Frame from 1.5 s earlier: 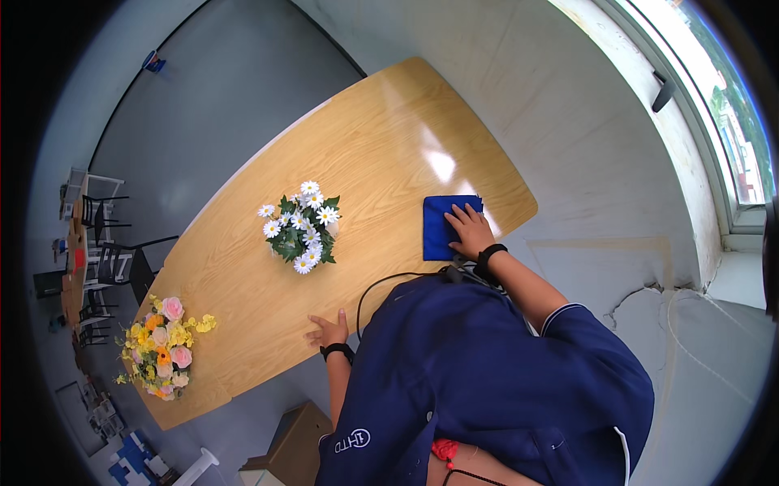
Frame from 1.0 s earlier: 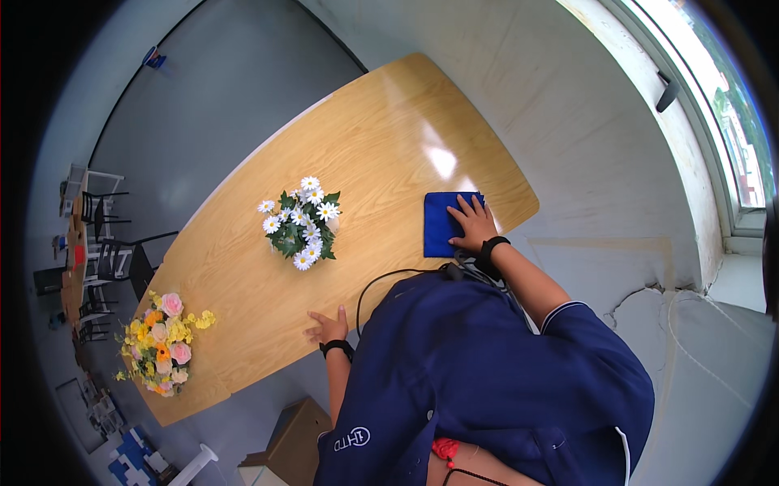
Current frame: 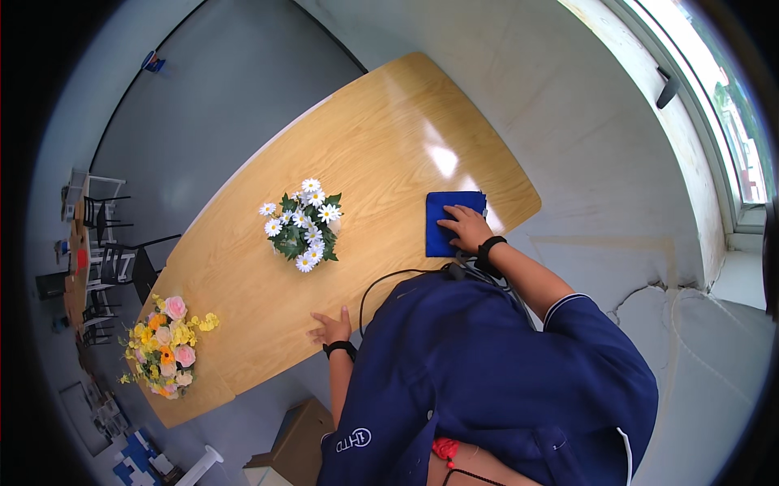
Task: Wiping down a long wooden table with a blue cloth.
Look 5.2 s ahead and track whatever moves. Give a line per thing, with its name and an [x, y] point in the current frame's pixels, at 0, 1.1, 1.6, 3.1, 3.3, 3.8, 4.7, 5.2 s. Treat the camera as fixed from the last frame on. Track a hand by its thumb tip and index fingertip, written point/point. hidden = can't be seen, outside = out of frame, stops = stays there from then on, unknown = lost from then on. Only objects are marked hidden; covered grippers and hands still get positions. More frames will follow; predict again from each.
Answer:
folded blue cloth: [455, 224] [495, 204] [503, 199] stops
right hand: [455, 242]/[441, 222] [488, 212]/[494, 187] [497, 210]/[501, 184] [501, 214]/[500, 183] stops

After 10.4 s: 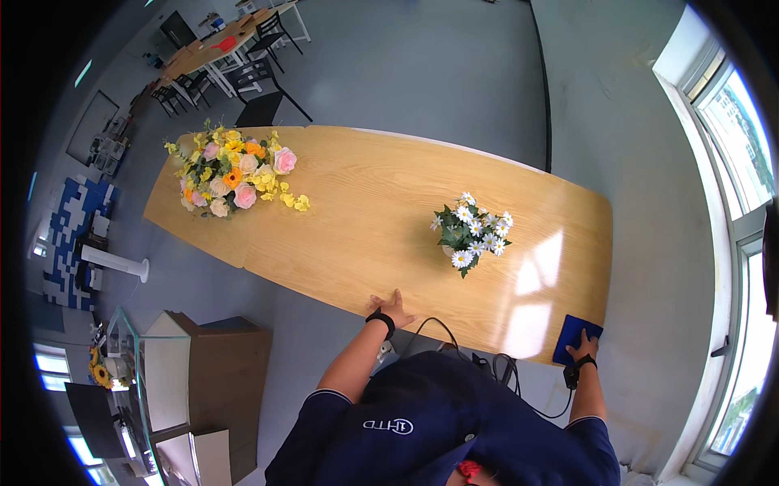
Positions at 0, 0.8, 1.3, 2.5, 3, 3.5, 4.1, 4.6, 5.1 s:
folded blue cloth: [577, 341] [563, 326] [526, 311] [449, 307] [557, 329] [556, 326] [529, 323] [507, 321] [508, 315]
left hand: [416, 319]/[396, 290] [327, 358]/[328, 359] [329, 359]/[328, 360] [345, 369]/[345, 372] [376, 351]/[376, 350] [354, 353]/[354, 353] [337, 351]/[340, 353] [318, 359]/[320, 361] [319, 374]/[322, 375]
right hand: [568, 350]/[586, 330] [553, 337]/[574, 316] [514, 321]/[536, 298] [445, 324]/[453, 297] [549, 333]/[567, 323] [538, 332]/[562, 312] [510, 332]/[532, 308] [487, 330]/[508, 306] [488, 332]/[512, 303]

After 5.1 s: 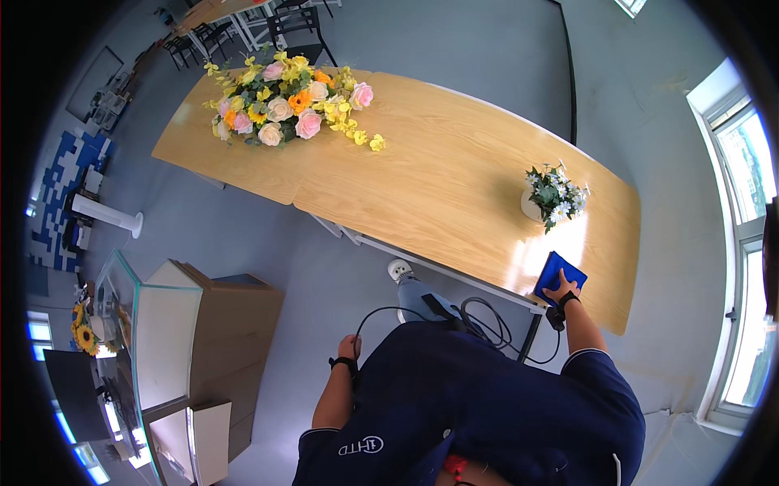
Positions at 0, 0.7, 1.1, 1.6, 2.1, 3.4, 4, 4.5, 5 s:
folded blue cloth: [560, 279] [537, 264] [509, 247] [473, 229] [403, 201] [330, 189] [416, 186] [501, 234] [506, 230]
left hand: [358, 335]/[359, 337] [360, 340]/[359, 340] [355, 336]/[354, 337] [346, 344]/[346, 344] [334, 338]/[336, 338] [327, 344]/[329, 345] [336, 344]/[337, 345] [348, 332]/[347, 329] [353, 386]/[354, 384]
right hand: [543, 294]/[562, 268] [521, 282]/[537, 251] [495, 268]/[503, 233] [458, 251]/[466, 215] [398, 229]/[391, 193] [338, 214]/[318, 191] [408, 212]/[406, 181] [488, 252]/[503, 222] [489, 253]/[501, 215]

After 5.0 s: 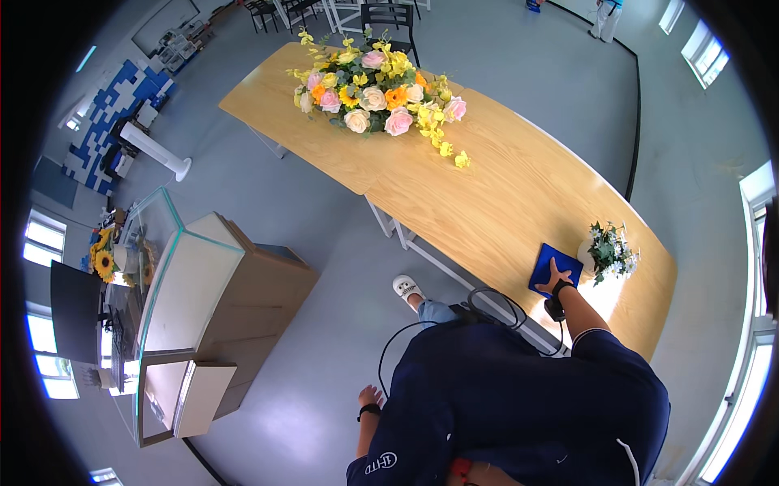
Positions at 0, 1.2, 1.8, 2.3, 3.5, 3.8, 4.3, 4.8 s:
folded blue cloth: [555, 272] [534, 260] [463, 224] [435, 196] [428, 202] [417, 192] [379, 168] [382, 163]
left hand: [369, 382]/[370, 381] [377, 379]/[380, 380] [339, 348]/[338, 351] [172, 237]/[154, 242] [176, 234]/[168, 232] [181, 235]/[170, 231] [179, 241]/[171, 233] [180, 242]/[173, 233]
right hand: [535, 289]/[554, 257] [531, 289]/[520, 253] [461, 249]/[457, 218] [427, 208]/[426, 191] [430, 183]/[431, 185] [416, 170]/[423, 176] [386, 155]/[394, 155] [376, 184]/[373, 175]

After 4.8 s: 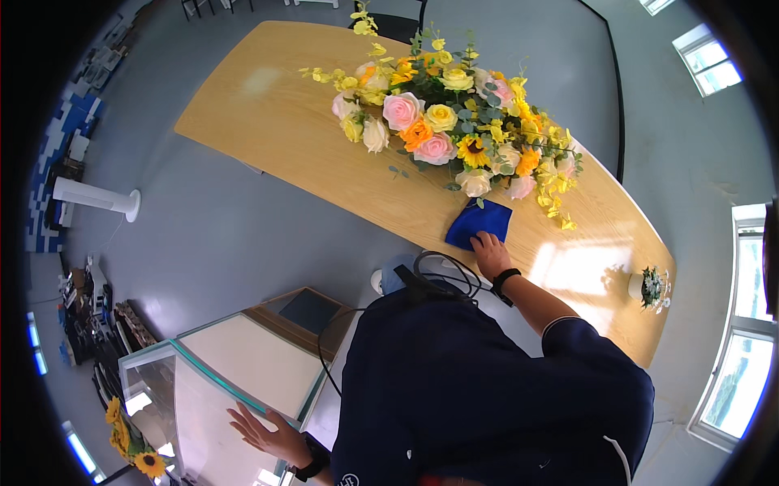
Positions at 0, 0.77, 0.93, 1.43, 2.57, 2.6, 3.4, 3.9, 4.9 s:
folded blue cloth: [478, 226] [465, 242] [467, 241] [462, 237] [457, 227] [456, 225] [409, 206] [399, 201] [491, 227]
left hand: [261, 417]/[238, 408] [260, 414]/[235, 409] [259, 416]/[235, 408] [259, 418]/[237, 408] [255, 419]/[225, 430] [255, 420]/[225, 433] [255, 421]/[227, 437] [256, 419]/[228, 432] [256, 418]/[229, 430]
right hand: [478, 253]/[470, 240] [468, 236]/[468, 225] [471, 214]/[474, 205] [485, 215]/[483, 208] [455, 255]/[436, 218] [453, 253]/[434, 216] [405, 237]/[387, 197] [394, 233]/[376, 192] [467, 231]/[483, 201]

